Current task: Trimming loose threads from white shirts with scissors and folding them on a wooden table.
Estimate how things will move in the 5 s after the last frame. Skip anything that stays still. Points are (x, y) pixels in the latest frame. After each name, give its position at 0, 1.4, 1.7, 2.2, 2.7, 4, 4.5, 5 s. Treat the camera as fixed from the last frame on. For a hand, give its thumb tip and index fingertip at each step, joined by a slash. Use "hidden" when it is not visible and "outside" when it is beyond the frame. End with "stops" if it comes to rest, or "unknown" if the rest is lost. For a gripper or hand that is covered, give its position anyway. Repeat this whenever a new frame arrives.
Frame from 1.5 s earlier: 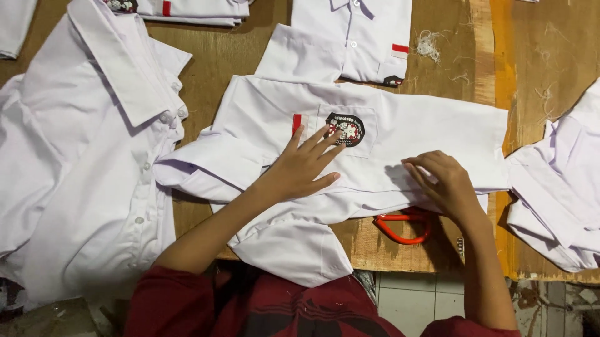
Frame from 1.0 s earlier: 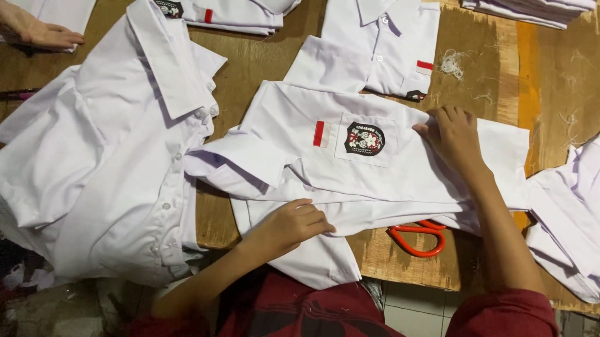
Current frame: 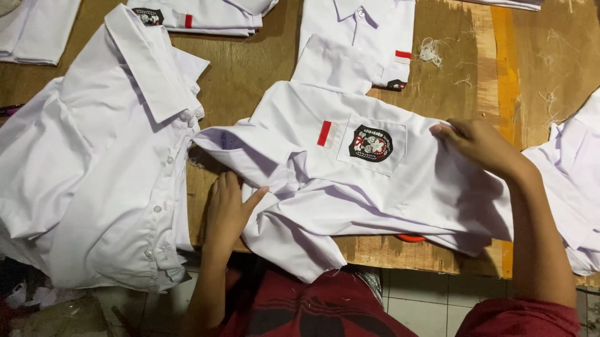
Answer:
white short-sleeved shirt with badge: (347, 173) (346, 174) (344, 174) (339, 171) (338, 175) (347, 176) (353, 183) (357, 192)
left hand: (266, 190)/(235, 178) (286, 131)/(276, 123) (269, 109)/(257, 114) (235, 126)/(219, 122) (225, 129)/(216, 109) (314, 131)/(318, 131) (321, 127)/(323, 123) (358, 259)/(379, 222)
right hand: (435, 130)/(444, 148) (297, 138)/(305, 124) (290, 130)/(293, 116) (295, 129)/(296, 118) (302, 103)/(304, 95) (351, 210)/(349, 191) (354, 223)/(354, 201) (429, 251)/(457, 234)

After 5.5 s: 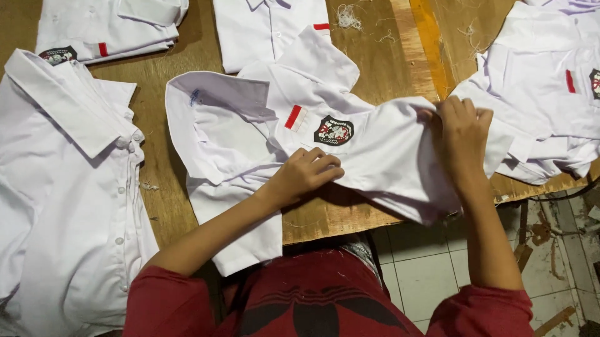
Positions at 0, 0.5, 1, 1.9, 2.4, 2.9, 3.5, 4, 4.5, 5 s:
white short-sleeved shirt with badge: (323, 150) (316, 131) (315, 137) (324, 139) (325, 140) (324, 141) (322, 142) (321, 142) stops
red-handled scissors: hidden (345, 169) (344, 169) (332, 164) (323, 158) (297, 132) (291, 129) (299, 130) (326, 143) (331, 166)
left hand: (338, 175)/(337, 171) (329, 139)/(334, 132) (249, 134)/(245, 128) (256, 118)/(262, 122) (255, 117)/(259, 123) (253, 120)/(261, 115) (254, 121)/(258, 113) (254, 121)/(258, 114) (250, 119)/(249, 105) (246, 115)/(241, 101)
right hand: (420, 113)/(438, 115) (381, 121)/(384, 107) (361, 181)/(362, 158) (346, 175)/(339, 193) (345, 151)/(327, 175) (299, 129)/(340, 158) (296, 127)/(333, 150) (305, 129)/(336, 149) (341, 158)/(334, 154) (349, 203)/(339, 164)

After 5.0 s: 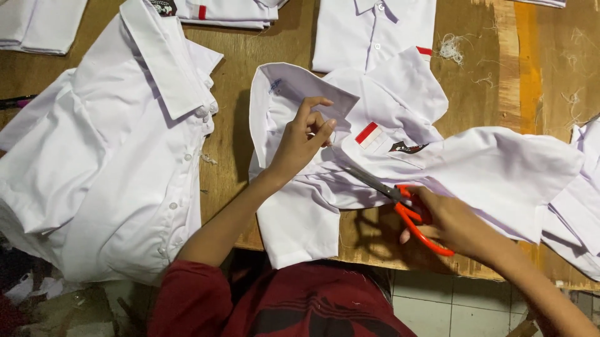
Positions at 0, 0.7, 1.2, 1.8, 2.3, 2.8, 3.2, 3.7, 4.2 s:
red-handled scissors: (397, 198) (381, 198) (377, 192) (409, 235) (432, 248) (435, 250) (431, 254) stops
left hand: (333, 123)/(331, 107) (335, 124)/(331, 106) (339, 126)/(335, 109) (345, 146)/(353, 135) (350, 171)/(361, 165) (242, 215)/(250, 194) (292, 191)/(296, 180) (312, 121)/(336, 106) (293, 137)/(287, 103)
right hand: (402, 240)/(401, 196) (400, 198)/(379, 224) (394, 193)/(375, 217) (416, 255)/(416, 237) (430, 262)/(431, 236) (411, 231)/(415, 220) (410, 221)/(400, 219) (433, 179)/(438, 154) (389, 141)/(388, 129)

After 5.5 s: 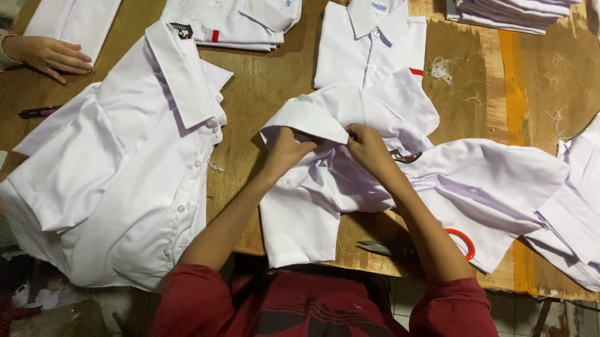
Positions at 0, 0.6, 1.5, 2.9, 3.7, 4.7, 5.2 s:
left hand: (318, 136)/(308, 134) (321, 147)/(310, 155) (324, 150)/(310, 157) (335, 152)/(311, 159) (330, 145)/(313, 163) (325, 145)/(311, 164) (333, 155)/(324, 154)
right hand: (341, 138)/(338, 137) (342, 149)/(338, 147) (333, 145)/(335, 144) (343, 156)/(348, 139) (345, 145)/(344, 137) (341, 141)/(343, 144) (338, 139)/(344, 139)

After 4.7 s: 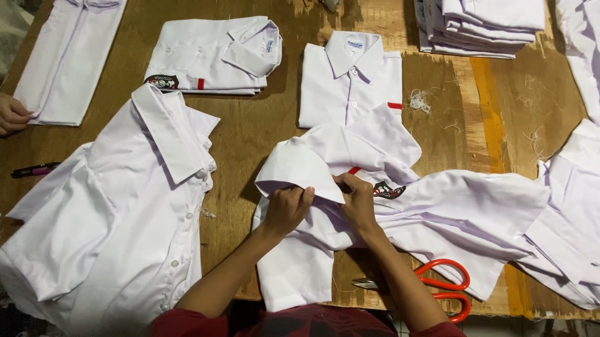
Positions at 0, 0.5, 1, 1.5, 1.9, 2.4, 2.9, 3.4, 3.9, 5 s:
white short-sleeved shirt with badge: (375, 201) (374, 203) (381, 208) (381, 212) (377, 209) (376, 208) (384, 210) (381, 206) stops
left hand: (313, 191)/(301, 207) (321, 201)/(312, 199) (326, 178)/(334, 179) (336, 186)/(337, 172) (333, 179)/(333, 169) (341, 184)/(338, 178) (348, 181)/(356, 171) (333, 172)/(334, 153) (341, 173)/(342, 163) (350, 178)/(353, 165)
right hand: (329, 182)/(331, 184) (325, 183)/(331, 183) (330, 191)/(329, 195) (352, 186)/(342, 184) (348, 183)/(338, 174) (351, 182)/(347, 184) (355, 182)/(349, 181) (349, 172)/(341, 161) (348, 173)/(345, 175) (349, 171)/(355, 171)

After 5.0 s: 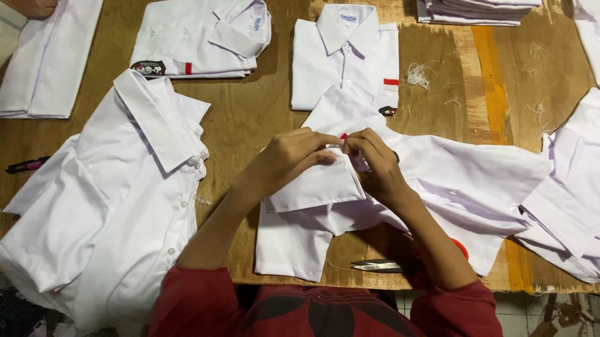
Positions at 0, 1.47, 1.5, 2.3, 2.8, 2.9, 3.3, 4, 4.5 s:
left hand: (341, 156)/(343, 142) (273, 167)/(315, 163) (270, 169)/(312, 168) (312, 158)/(289, 144) (314, 156)/(310, 119) (319, 158)/(312, 121) (318, 163)/(317, 129) (313, 181)/(317, 131) (329, 198)/(346, 199)
right hand: (341, 150)/(347, 149) (339, 171)/(336, 135) (337, 179)/(332, 136) (329, 164)/(330, 153) (331, 172)/(343, 164) (329, 175)/(341, 166) (335, 173)/(330, 164) (345, 165)/(342, 159) (351, 138)/(356, 117)

